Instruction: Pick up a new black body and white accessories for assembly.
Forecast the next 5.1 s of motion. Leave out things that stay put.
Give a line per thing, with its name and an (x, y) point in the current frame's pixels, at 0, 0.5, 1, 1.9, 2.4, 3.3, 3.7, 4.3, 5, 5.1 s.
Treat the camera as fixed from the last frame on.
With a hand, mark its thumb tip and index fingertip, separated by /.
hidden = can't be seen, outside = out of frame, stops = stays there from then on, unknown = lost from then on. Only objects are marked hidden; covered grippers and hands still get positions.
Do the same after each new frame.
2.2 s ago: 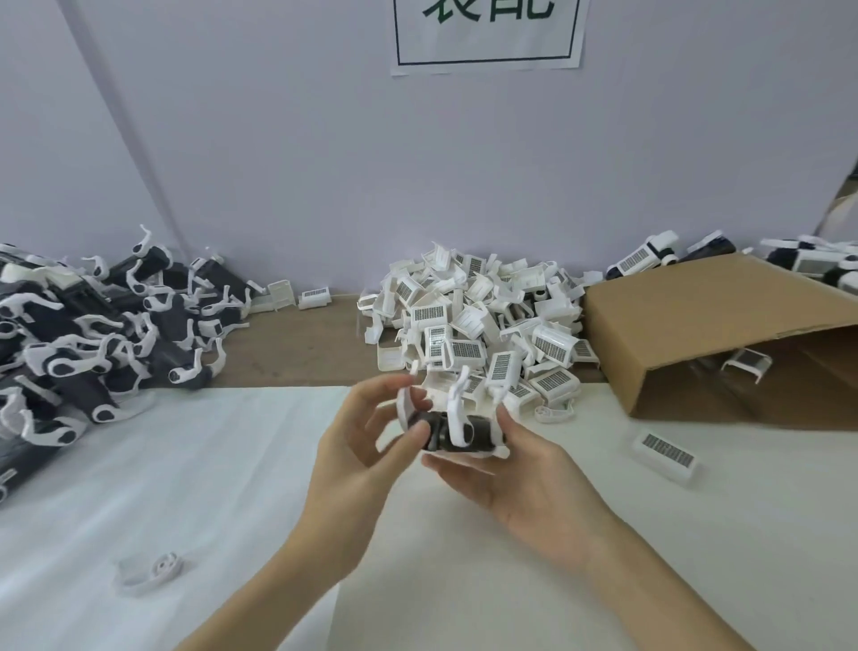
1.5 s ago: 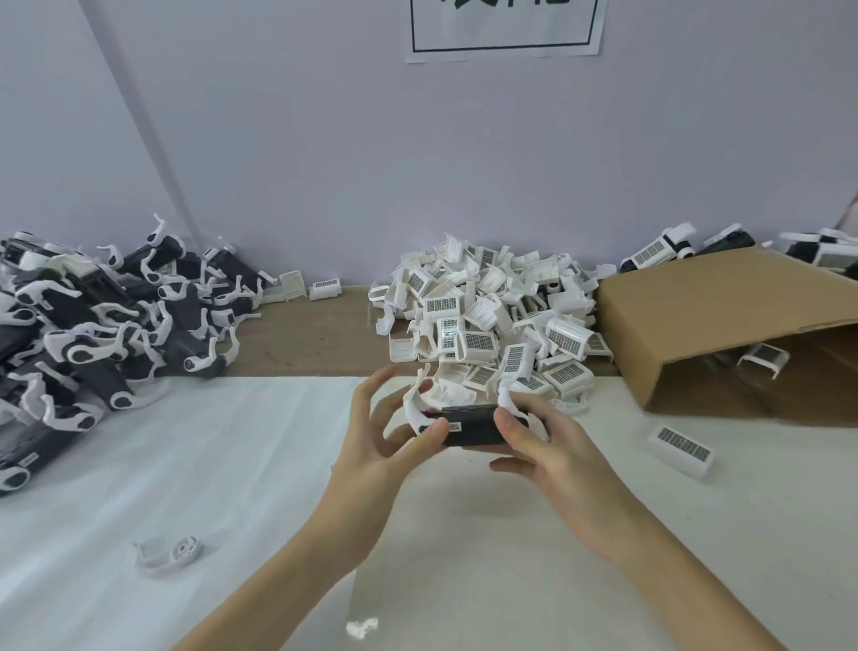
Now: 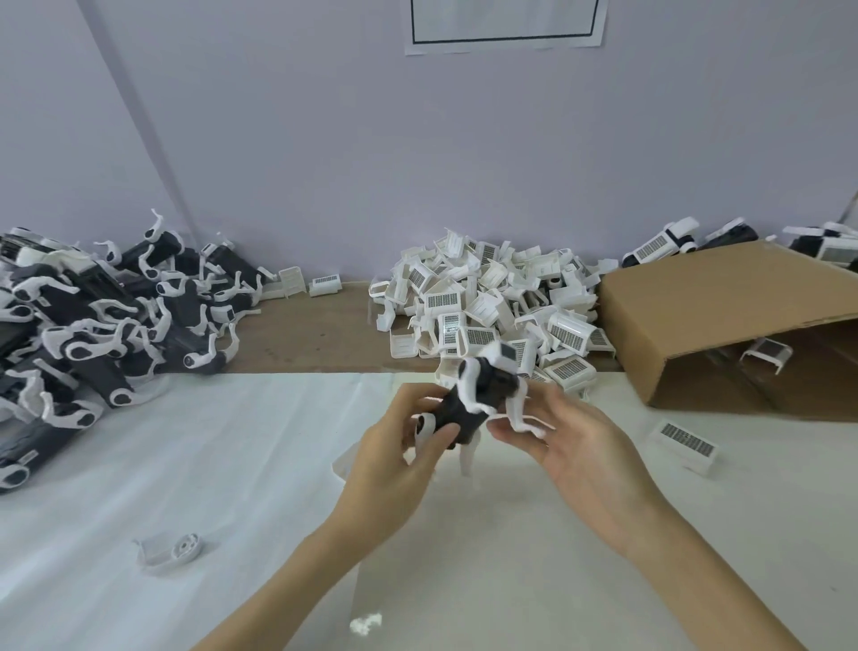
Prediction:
black and white toy robot dog: (469, 403) (498, 413) (486, 413) (468, 427) (472, 428) (387, 379) (450, 416) (464, 414) (329, 385) (330, 385)
left hand: (447, 426)/(446, 406) (449, 460)/(476, 407) (432, 396)/(453, 431) (451, 462)/(431, 386) (444, 408)/(444, 431) (353, 372)/(386, 390) (391, 383)/(415, 378) (422, 456)/(424, 361) (288, 350)/(308, 357) (290, 354)/(308, 357)
right hand: (538, 387)/(498, 388) (483, 437)/(484, 395) (499, 443)/(484, 388) (485, 475)/(499, 393) (514, 394)/(481, 434) (453, 446)/(441, 421) (491, 398)/(465, 436) (510, 404)/(472, 438) (411, 470)/(374, 423) (382, 473)/(359, 428)

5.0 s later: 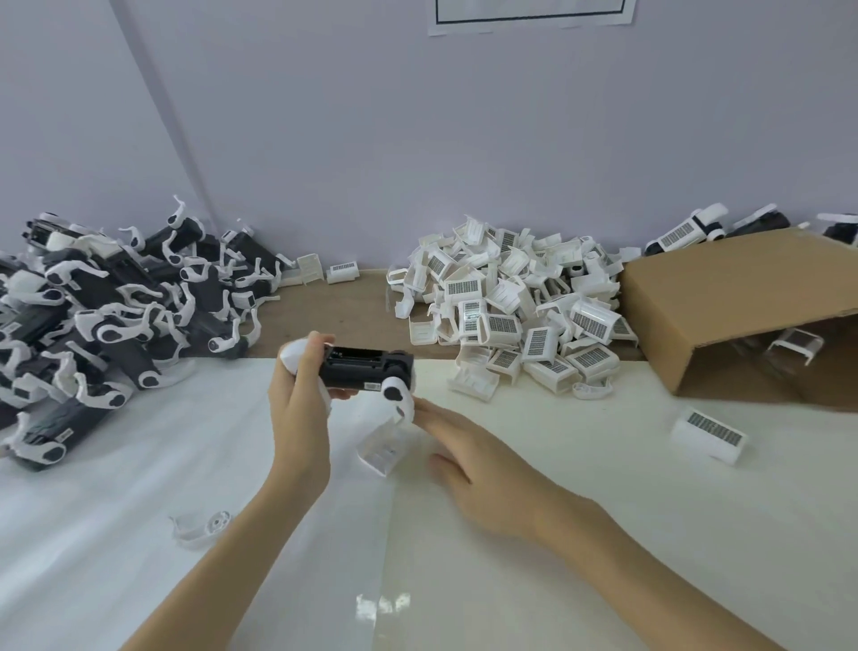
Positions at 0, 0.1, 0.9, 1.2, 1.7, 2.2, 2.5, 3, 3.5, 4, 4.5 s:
black and white toy robot dog: (355, 369) (356, 369) (453, 420) (468, 435) (470, 438) (481, 423) (487, 426) (497, 447) (486, 431) (489, 434) (479, 445)
white cover with grid panel: (383, 448) (386, 450) (522, 394) (496, 401) (500, 427) (500, 429) (502, 432) (517, 451) (498, 430) (511, 438) (512, 447)
left hand: (315, 334)/(334, 342) (318, 337)/(334, 341) (402, 370)/(427, 385) (418, 377)/(448, 391) (463, 402)/(460, 391) (471, 419)/(465, 373) (474, 428)/(471, 383) (500, 462)/(501, 396) (472, 411)/(471, 387) (470, 423)/(490, 380) (496, 423)/(468, 399)
right hand: (436, 454)/(399, 407) (407, 456)/(384, 412) (540, 401)/(519, 385) (495, 428)/(487, 393) (491, 454)/(486, 424) (485, 468)/(488, 403) (495, 446)/(499, 415) (484, 476)/(496, 437) (494, 456)/(494, 412) (493, 465)/(494, 399) (467, 472)/(458, 412)

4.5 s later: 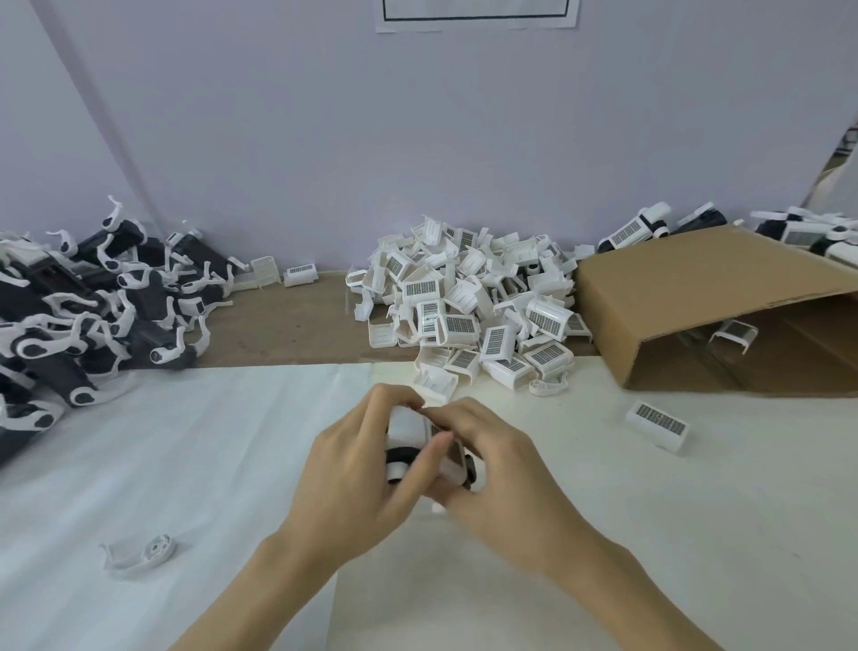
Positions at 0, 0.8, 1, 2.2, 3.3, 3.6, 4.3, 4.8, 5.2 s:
black and white toy robot dog: (429, 450) (418, 454) (418, 452) (402, 446) (398, 447) (398, 446) (426, 447) (424, 450) (445, 439)
white cover with grid panel: (450, 454) (454, 458) (452, 446) (670, 373) stops
white cover with grid panel: (658, 425) (658, 425) (658, 425) (556, 393) (618, 408) stops
white cover with grid panel: (508, 372) (508, 372) (508, 372) (508, 372) (496, 372) (504, 364) (467, 415) (425, 436) (450, 424)
left hand: (443, 427)/(418, 403) (426, 422)/(410, 419) (427, 426)/(414, 420) (393, 408)/(383, 405) (389, 405)/(379, 411) (389, 405)/(379, 407) (383, 399)/(391, 416) (386, 390)/(394, 424) (451, 446)/(444, 403)
right hand: (418, 478)/(408, 418) (415, 477)/(431, 434) (430, 469)/(421, 422) (536, 416)/(545, 377) (482, 364)/(476, 338) (490, 377)/(500, 355) (472, 406)/(463, 386) (419, 485)/(416, 415) (449, 459)/(456, 413)

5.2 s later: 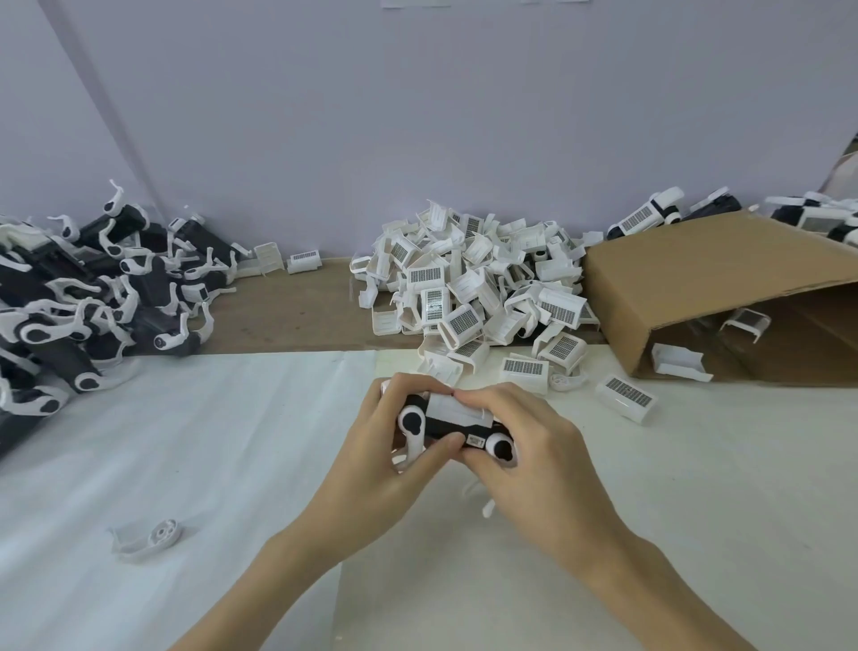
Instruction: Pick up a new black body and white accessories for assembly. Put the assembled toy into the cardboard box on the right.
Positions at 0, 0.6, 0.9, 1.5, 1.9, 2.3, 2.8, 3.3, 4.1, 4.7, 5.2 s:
black and white toy robot dog: (452, 427) (454, 414) (442, 418) (461, 442) (449, 429) (444, 407) (478, 457) (437, 417) hidden hidden (856, 186)
black and white toy robot dog: (162, 330) (162, 330) (162, 330) (162, 330) (162, 330) (162, 330) (162, 330) (162, 330) (162, 330) (304, 313) (483, 394)
white cover with grid panel: (457, 412) (464, 414) (449, 429) (466, 431) (450, 417) (460, 405) (472, 432) (444, 404) hidden hidden hidden
left hand: (458, 434)/(451, 390) (455, 443)/(432, 351) (433, 416)/(418, 394) (461, 459)/(457, 410) (446, 419)/(441, 410) (437, 417)/(415, 354) (496, 486)/(481, 391) (389, 371)/(394, 353) (297, 343)/(276, 320) (331, 355)/(324, 322) (440, 410)/(419, 349)
right hand: (455, 447)/(462, 401) (479, 420)/(466, 393) (461, 441)/(460, 396) (491, 398)/(460, 396) (454, 454)/(444, 399) (471, 443)/(462, 382) (464, 468)/(445, 392) (464, 435)/(459, 436) (505, 356)/(467, 376) (496, 366)/(461, 385) (509, 365)/(475, 363)

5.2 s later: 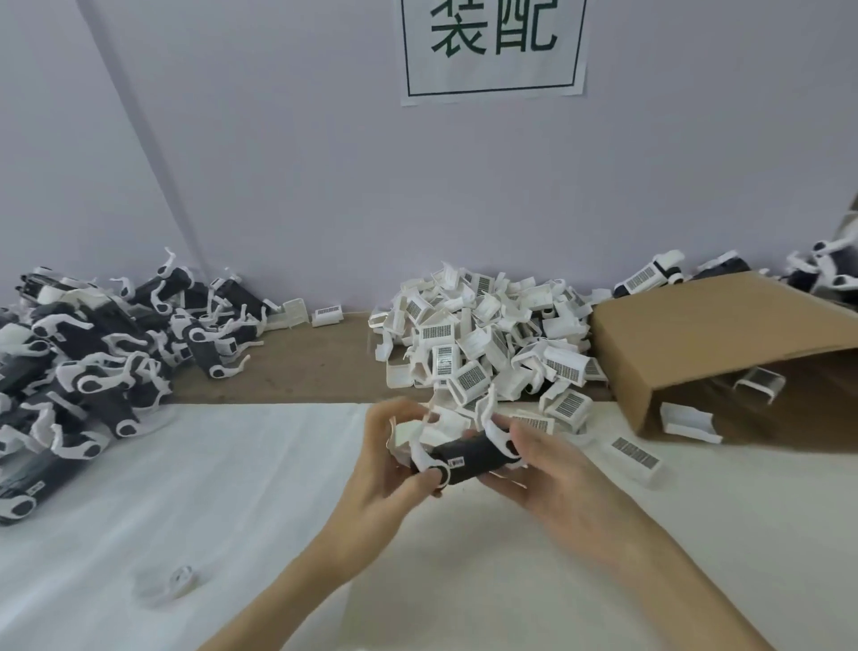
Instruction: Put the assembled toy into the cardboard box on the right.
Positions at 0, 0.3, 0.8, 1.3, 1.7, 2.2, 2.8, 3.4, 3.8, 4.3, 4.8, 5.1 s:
black and white toy robot dog: (466, 456) (446, 445) (458, 451) (477, 437) (445, 448) (479, 453) (466, 458) (451, 472) (432, 461) (423, 453) (424, 453) (417, 460)
left hand: (439, 467)/(422, 408) (430, 438)/(413, 395) (447, 491)/(444, 431) (421, 496)/(448, 427) (427, 445)/(437, 435) (482, 516)/(478, 461) (476, 491)/(447, 403) (502, 502)/(466, 438) (403, 411)/(422, 426) (426, 450)/(413, 400) (432, 480)/(418, 409) (428, 421)/(426, 445)
right hand: (507, 424)/(477, 420) (493, 433)/(476, 420) (534, 398)/(475, 442) (525, 403)/(503, 417) (488, 438)/(476, 430) (480, 438)/(462, 453) (471, 488)/(471, 430) (484, 498)/(443, 460) (474, 486)/(461, 455) (474, 473)/(469, 439) (487, 482)/(481, 409) (480, 450)/(461, 438)

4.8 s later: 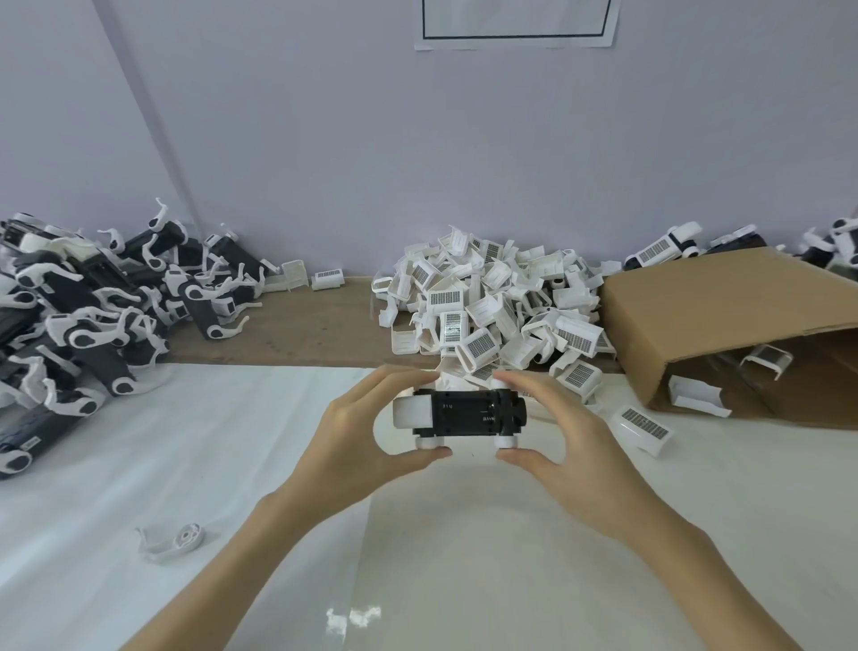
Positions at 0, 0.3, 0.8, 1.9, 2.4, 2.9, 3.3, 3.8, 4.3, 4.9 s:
black and white toy robot dog: (463, 413) (461, 420) (487, 442) (407, 409) (411, 410) (468, 465) (475, 474) (473, 471) (489, 473) (472, 442)
white cover with grid panel: (539, 396) (539, 396) (539, 396) (539, 396) (542, 405) (482, 413) (511, 392) (498, 391) (551, 384) (514, 416)
white cover with grid panel: hidden hidden hidden hidden hidden (466, 416) (462, 418) (462, 399) (504, 413) hidden
left hand: (446, 445)/(433, 373) (446, 385)/(442, 410) (508, 486)/(483, 396) (378, 381)/(420, 414) (376, 366)/(432, 407) (453, 405)/(459, 407) (463, 421)/(466, 421) (465, 419)/(461, 380) (486, 480)/(470, 406) (463, 453)/(452, 384)
right hand: (501, 448)/(497, 375) (497, 416)/(476, 404) (488, 462)/(475, 415) (525, 409)/(513, 371) (541, 415)/(532, 387) (491, 419)/(481, 388) (516, 398)/(511, 369) (520, 391)/(497, 383) (564, 373)/(562, 360) (513, 402)/(491, 422)

